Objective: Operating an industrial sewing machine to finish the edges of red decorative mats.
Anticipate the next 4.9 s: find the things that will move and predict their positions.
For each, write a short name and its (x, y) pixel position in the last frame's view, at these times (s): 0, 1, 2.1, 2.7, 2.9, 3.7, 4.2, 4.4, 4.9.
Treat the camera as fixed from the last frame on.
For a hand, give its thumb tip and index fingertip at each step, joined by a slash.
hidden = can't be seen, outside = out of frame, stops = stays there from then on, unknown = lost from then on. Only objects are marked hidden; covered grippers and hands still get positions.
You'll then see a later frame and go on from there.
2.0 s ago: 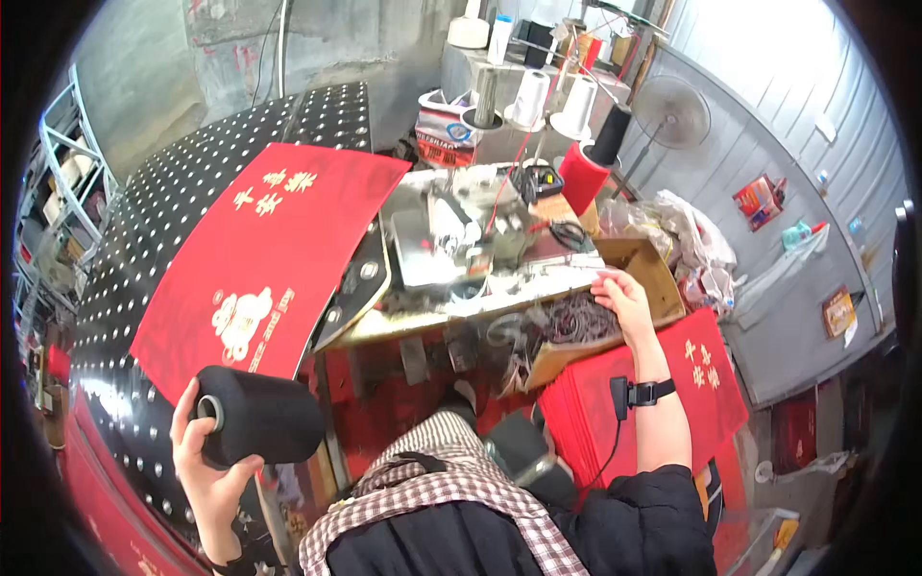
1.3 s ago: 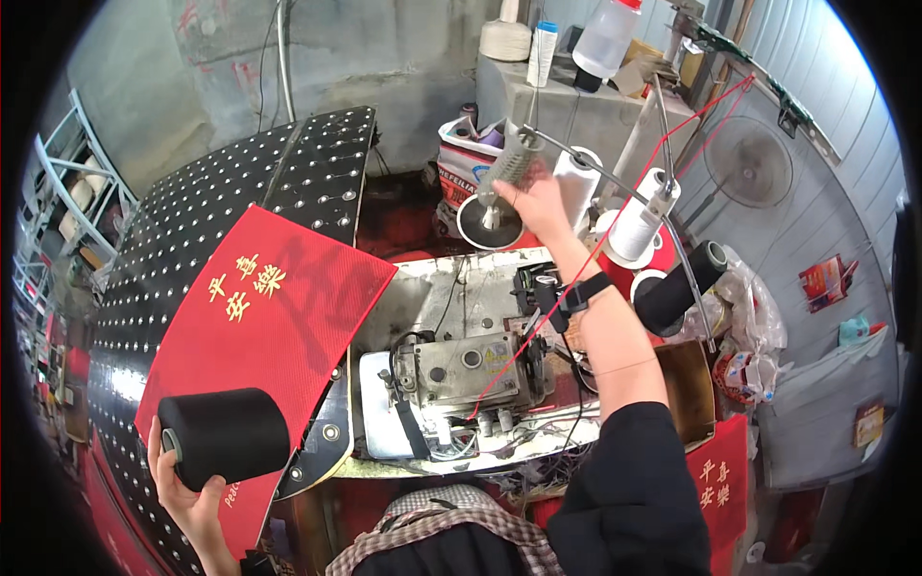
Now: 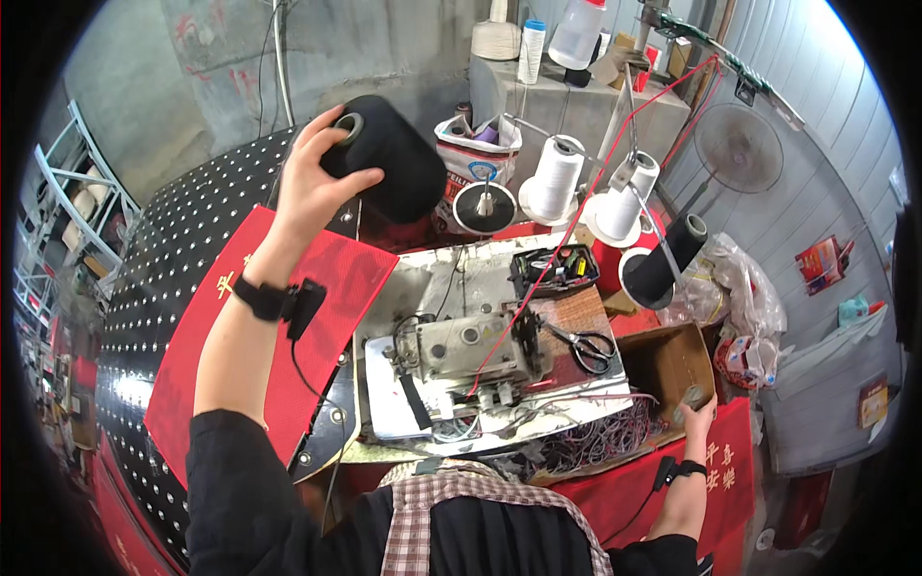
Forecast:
large black thread cone: (386, 158) (490, 184) (467, 200) stops
left hand: (372, 177)/(351, 143) (474, 205)/(454, 173) (351, 286)/(365, 301) (307, 280)/(324, 287) (288, 257)/(308, 259) (208, 236)/(234, 191) (229, 222)/(232, 168) (262, 209)/(257, 156) (304, 196)/(322, 187)
right hand: (685, 404)/(712, 390) (661, 416)/(663, 409) (440, 104)/(438, 97) (502, 119)/(508, 116) (409, 128)/(420, 125) (324, 145)/(331, 148) (314, 133)/(321, 139) (331, 135)/(335, 141) (358, 162)/(370, 174)

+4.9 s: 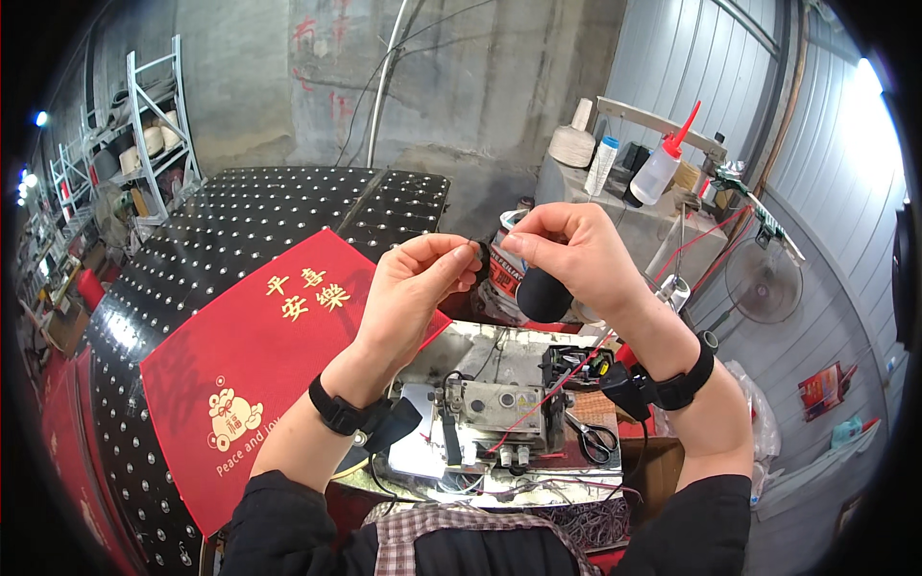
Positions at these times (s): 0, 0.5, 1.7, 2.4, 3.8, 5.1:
left hand: (462, 246)/(475, 245) (475, 248)/(486, 242) (480, 254)/(490, 246) (479, 256)/(488, 249) (490, 260)/(496, 258) (491, 242)/(497, 247)
right hand: (513, 239)/(513, 249) (505, 257)/(505, 266) (503, 256)/(498, 266) (501, 261)/(495, 270) (513, 252)/(513, 253) (519, 251)/(519, 247)

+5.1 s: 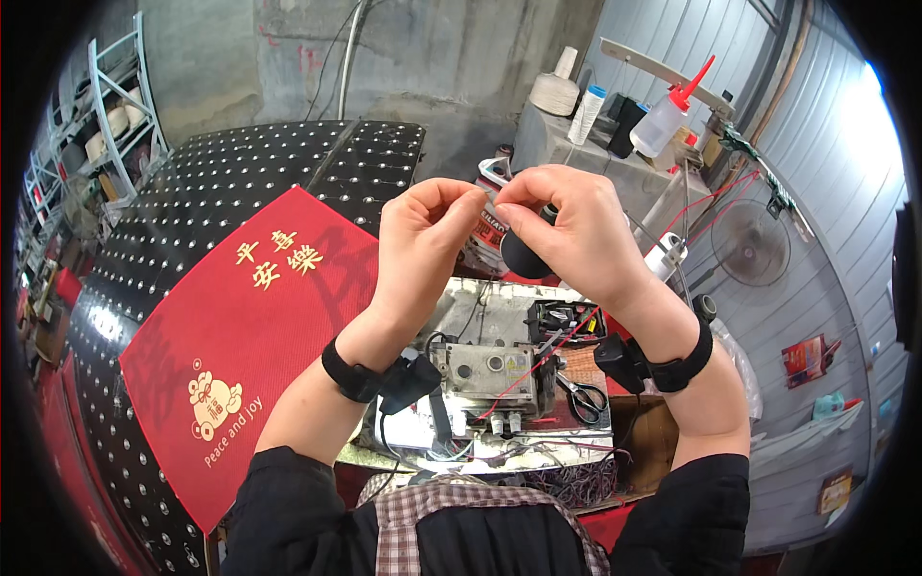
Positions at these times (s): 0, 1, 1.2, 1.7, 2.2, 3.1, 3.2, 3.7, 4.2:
left hand: (479, 195)/(486, 201) (499, 206)/(509, 208) (495, 226)/(517, 213) (508, 225)/(517, 215) (486, 238)/(495, 236) (418, 356)/(423, 351) (419, 357)/(424, 353) (417, 337)/(414, 339) (400, 352)/(404, 346)
right hand: (514, 206)/(514, 201) (514, 201)/(521, 205) (521, 203)/(530, 209) (522, 209)/(531, 214) (537, 219)/(561, 213) (432, 450)/(433, 442) (426, 445)/(427, 436) (424, 439)/(420, 427) (371, 446)/(362, 436)

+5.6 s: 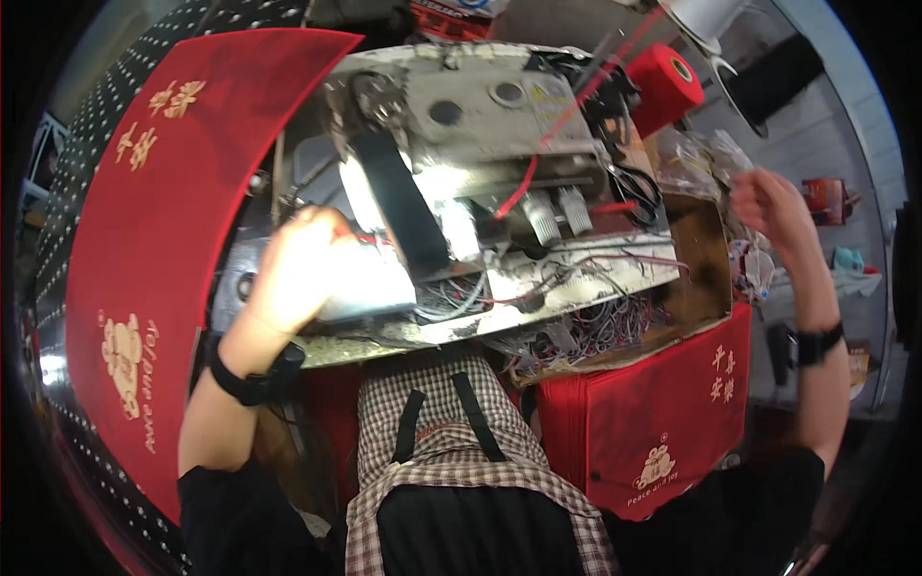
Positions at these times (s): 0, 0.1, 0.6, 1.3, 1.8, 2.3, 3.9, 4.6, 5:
metal tweezers: hidden hidden hidden hidden (758, 116) (464, 341) (414, 340) (386, 307) (290, 401)
red binding tape: (367, 239) (361, 240) (370, 233) (359, 257) (376, 254) (364, 263) (366, 256) (360, 283) (360, 283)
left hand: (352, 241)/(339, 238) (348, 234)/(337, 231) (345, 223)/(336, 222) (336, 248)/(330, 250) (358, 229)/(358, 238) (373, 261)/(378, 245) (372, 233)/(371, 227) (309, 372)/(331, 358) (355, 299)/(370, 304)
right hand: (750, 170)/(733, 181) (691, 163)/(673, 174) (591, 152)/(578, 136) (603, 44)/(594, 53) (775, 117)/(762, 109) (439, 334)/(439, 324) (396, 315)/(365, 302) (389, 305)/(369, 293) (331, 421)/(310, 416)

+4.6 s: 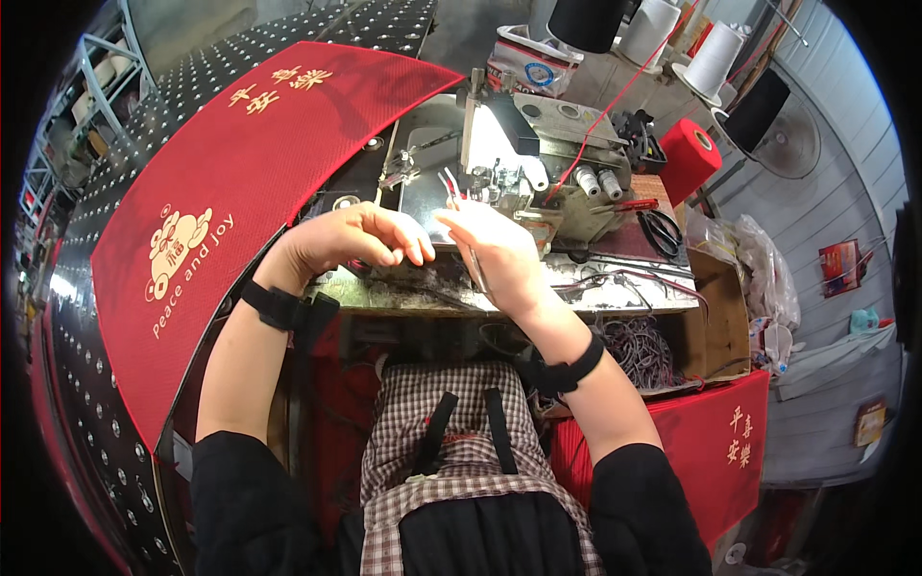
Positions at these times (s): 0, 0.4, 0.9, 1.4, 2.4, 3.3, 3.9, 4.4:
metal tweezers: (465, 233) (362, 280) (460, 208) (302, 370) (369, 301) (647, 321) hidden hidden
red binding tape: (452, 194) (452, 194) (452, 194) (452, 194) (452, 194) (470, 201) (455, 208) (447, 208)
left hand: (389, 262)/(410, 258) (440, 226)/(447, 241) (241, 222)/(257, 231) (408, 259)/(414, 271) (420, 228)/(429, 242) (443, 203)/(447, 193) (434, 208)/(427, 208) (426, 203)/(417, 202)
right hand: (467, 235)/(457, 215) (389, 315)/(374, 299) (445, 206)/(441, 195) (341, 379)/(311, 377) (374, 316)/(355, 305) (642, 291)/(641, 272) (632, 193)/(620, 200) (632, 201)/(632, 186)

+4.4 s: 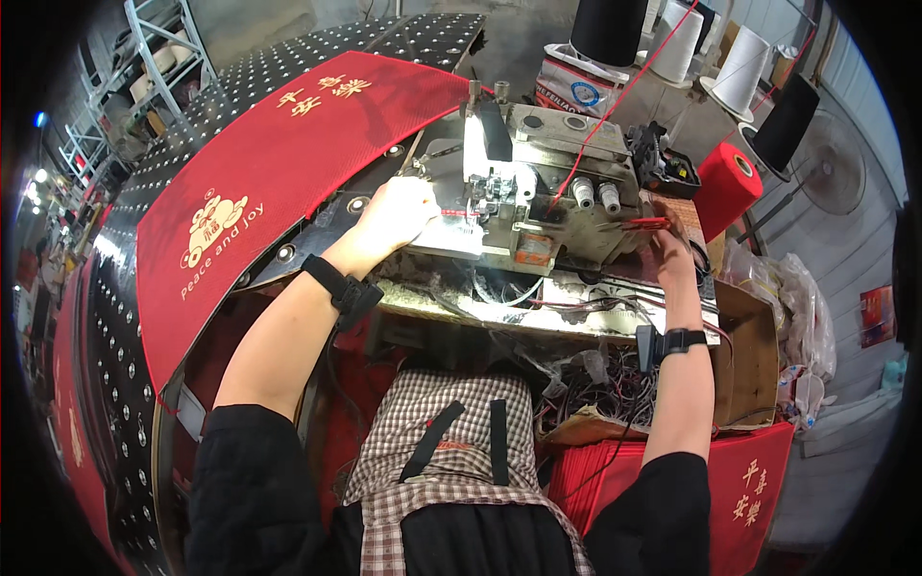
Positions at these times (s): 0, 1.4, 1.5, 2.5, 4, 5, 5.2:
metal tweezers: hidden (697, 270) (700, 278) (754, 298) hidden (462, 54) hidden
red mat with gold lettering: (271, 158) (271, 158) (271, 158) (271, 158) (253, 174) (258, 166) (258, 166)
red binding tape: (454, 213) (459, 202) (458, 203) (448, 187) (453, 211) (483, 222) (487, 218)
left hand: (436, 207)/(429, 206) (441, 193)/(433, 195) (443, 191)/(434, 194) (415, 166)/(412, 173) (316, 212)/(311, 199) (478, 225)/(466, 197) (467, 224)/(467, 195)
right hand: (658, 221)/(658, 205) (697, 252)/(694, 235) (701, 258)/(699, 240) (761, 303)/(754, 277) (437, 145)/(441, 142) (484, 79)/(489, 73) (483, 101)/(494, 95)

